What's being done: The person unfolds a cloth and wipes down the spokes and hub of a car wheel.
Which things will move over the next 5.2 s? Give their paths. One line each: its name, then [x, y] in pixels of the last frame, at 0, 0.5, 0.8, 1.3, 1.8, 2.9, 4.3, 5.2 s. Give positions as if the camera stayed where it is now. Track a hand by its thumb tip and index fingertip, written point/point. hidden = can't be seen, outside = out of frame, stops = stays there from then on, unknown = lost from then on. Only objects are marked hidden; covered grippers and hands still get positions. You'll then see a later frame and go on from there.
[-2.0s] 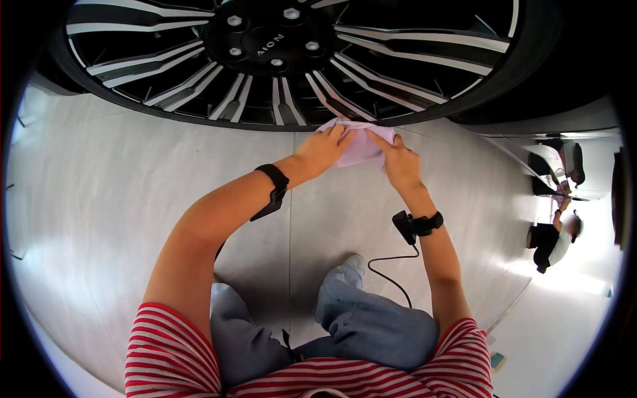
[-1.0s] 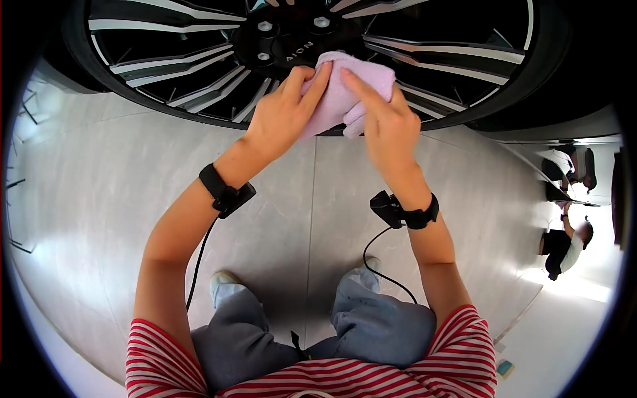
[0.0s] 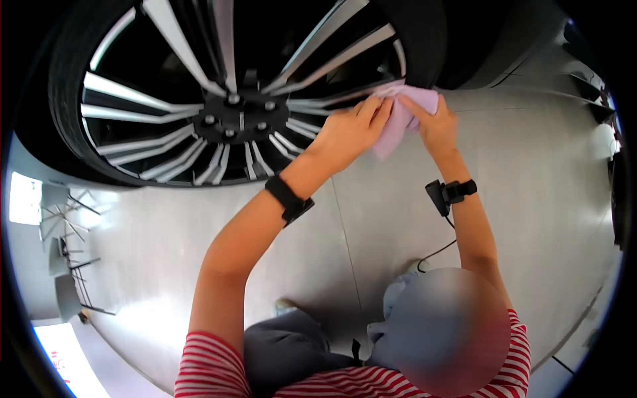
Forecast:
light purple cloth: [402, 114] [425, 50] [347, 64] [299, 104] [209, 36] [178, 71] [199, 27] [176, 79]
left hand: [360, 128]/[382, 103] [375, 55]/[420, 33] [289, 76]/[333, 51] [228, 134]/[264, 98] [171, 51]/[181, 20] [130, 69]/[124, 59] [192, 33]/[181, 43] [174, 86]/[130, 102]
right hand: [415, 114]/[400, 97] [433, 55]/[435, 20] [357, 68]/[353, 36] [343, 109]/[327, 76] [226, 40]/[215, 10] [217, 27]/[208, 21] [211, 23]/[234, 7] [201, 99]/[214, 44]

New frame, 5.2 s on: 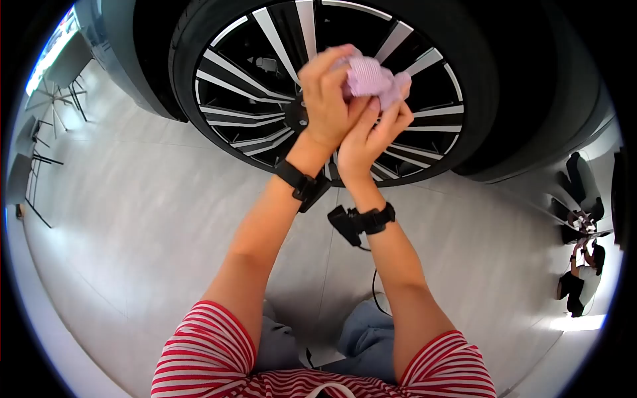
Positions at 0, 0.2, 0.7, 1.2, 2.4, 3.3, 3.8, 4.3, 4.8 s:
light purple cloth: [373, 80] [358, 73] [292, 42] [276, 55] [322, 77] [416, 58] [411, 60] [421, 55] [385, 63]
left hand: [363, 80]/[349, 64] [352, 73]/[334, 61] [282, 44]/[228, 44] [249, 41]/[209, 38] [268, 46]/[256, 17] [333, 88]/[344, 65] [323, 100]/[341, 93] [340, 101]/[345, 70] [306, 92]/[314, 71]
right hand: [371, 102]/[403, 82] [356, 94]/[383, 68] [311, 60]/[367, 25] [296, 51]/[345, 19] [364, 27]/[371, 20] [487, 39]/[490, 21] [477, 37]/[483, 21] [485, 36]/[486, 21] [455, 18]/[452, 9]

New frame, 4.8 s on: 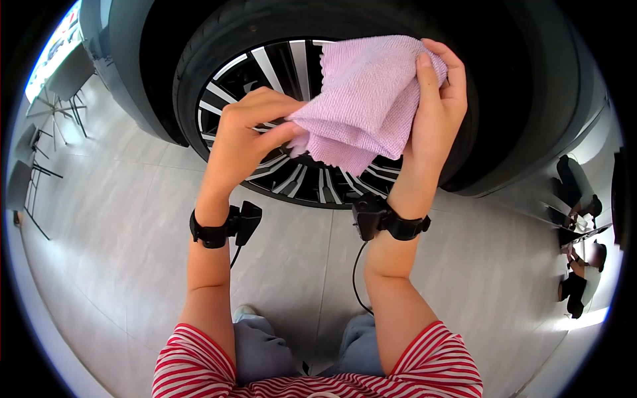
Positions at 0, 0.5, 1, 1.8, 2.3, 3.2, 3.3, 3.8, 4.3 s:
light purple cloth: [362, 101] [270, 123] [251, 137] [286, 145] [303, 143] [328, 127] [335, 121] [331, 132] [280, 157]
left hand: [298, 129]/[304, 110] [226, 91]/[230, 91] [224, 93]/[226, 98] [238, 118]/[241, 117] [243, 101]/[250, 95] [248, 149]/[287, 102] [292, 161]/[304, 118] [295, 138]/[297, 122] [265, 141]/[279, 128]
right hand: [423, 55]/[422, 45] [319, 156]/[317, 108] [300, 133]/[295, 113] [343, 106]/[338, 96] [347, 107]/[346, 100] [387, 66]/[386, 54] [388, 66]/[388, 53] [425, 110]/[420, 70] [333, 155]/[337, 133]

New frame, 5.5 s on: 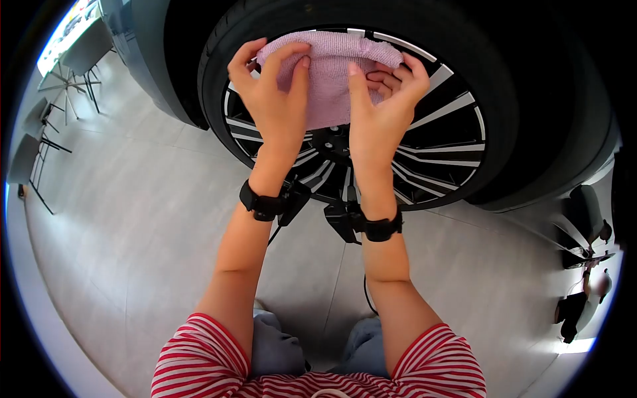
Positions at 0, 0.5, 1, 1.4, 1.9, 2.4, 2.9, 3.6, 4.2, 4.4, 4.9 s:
light purple cloth: [328, 74] [329, 68] [328, 74] [327, 75] [342, 109] [293, 75] [264, 88] [308, 121] [244, 124] [250, 124] [287, 139]
left hand: [305, 63]/[303, 47] [323, 86]/[297, 54] [313, 76]/[290, 56] [315, 72]/[297, 54] [330, 115]/[320, 107] [279, 90]/[254, 89] [253, 103]/[245, 103] [304, 135]/[297, 127] [239, 144]/[239, 142] [246, 143]/[245, 142] [279, 149]/[273, 142]
right hand: [351, 69]/[396, 55] [335, 84]/[386, 56] [342, 71]/[378, 58] [342, 70]/[370, 63] [351, 108]/[364, 103] [286, 89]/[301, 71] [259, 97]/[256, 79] [310, 129]/[305, 122] [237, 136]/[228, 124] [245, 137]/[235, 127] [287, 143]/[279, 131]

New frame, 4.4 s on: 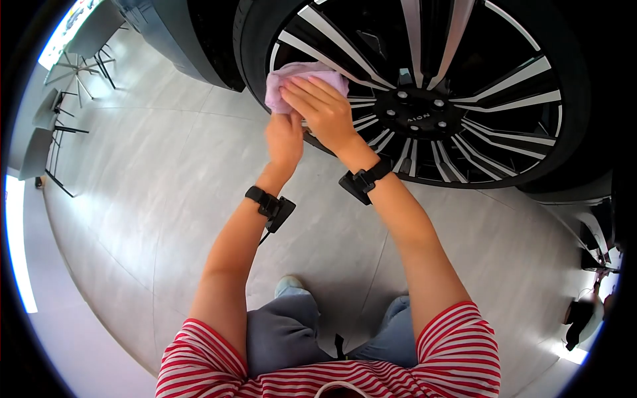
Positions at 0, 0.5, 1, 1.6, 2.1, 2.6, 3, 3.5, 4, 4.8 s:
light purple cloth: [303, 85] [349, 104] [386, 111] [318, 128] [325, 121] [380, 122] [359, 136] [361, 149] [381, 140] [409, 177]
left hand: [296, 108]/[293, 106] [338, 116]/[329, 107] [378, 119]/[377, 125] [311, 142]/[314, 145] [321, 137]/[329, 144] [377, 136]/[378, 146] [357, 144]/[363, 155] [362, 159]/[365, 164] [378, 156]/[381, 162] [403, 186]/[404, 192]
right hand: [298, 100]/[286, 88] [351, 110]/[344, 96] [392, 118]/[385, 104] [306, 141]/[299, 126] [323, 139]/[309, 127] [380, 139]/[369, 123] [359, 158]/[345, 146] [361, 164]/[345, 153] [386, 158]/[374, 146] [412, 198]/[399, 185]

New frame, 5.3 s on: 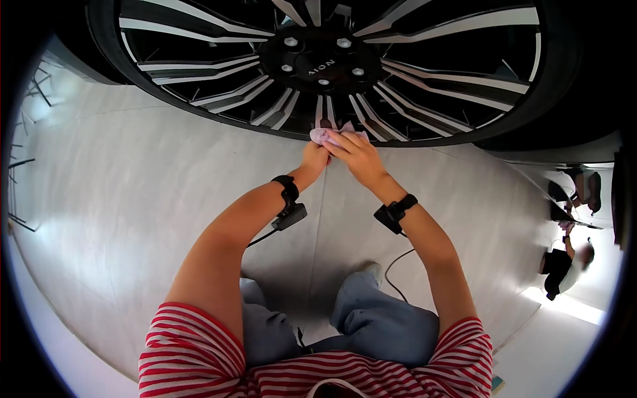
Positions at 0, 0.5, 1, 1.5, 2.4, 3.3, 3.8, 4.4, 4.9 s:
light purple cloth: [335, 136] [330, 100] [325, 122] [366, 156] [380, 138] [383, 142] [472, 161] [396, 106] [453, 126]
left hand: [329, 141]/[333, 144] [327, 108]/[332, 123] [325, 135]/[325, 145] [360, 161]/[354, 161] [358, 138]/[355, 137] [372, 150]/[359, 148] [436, 157]/[439, 141] [360, 105]/[388, 75] [416, 137]/[460, 137]
right hand: [345, 154]/[327, 143] [339, 128]/[323, 110] [332, 143]/[317, 129] [378, 172]/[367, 158] [388, 144]/[388, 136] [386, 147]/[385, 146] [475, 170]/[474, 177] [384, 110]/[409, 77] [445, 132]/[452, 124]

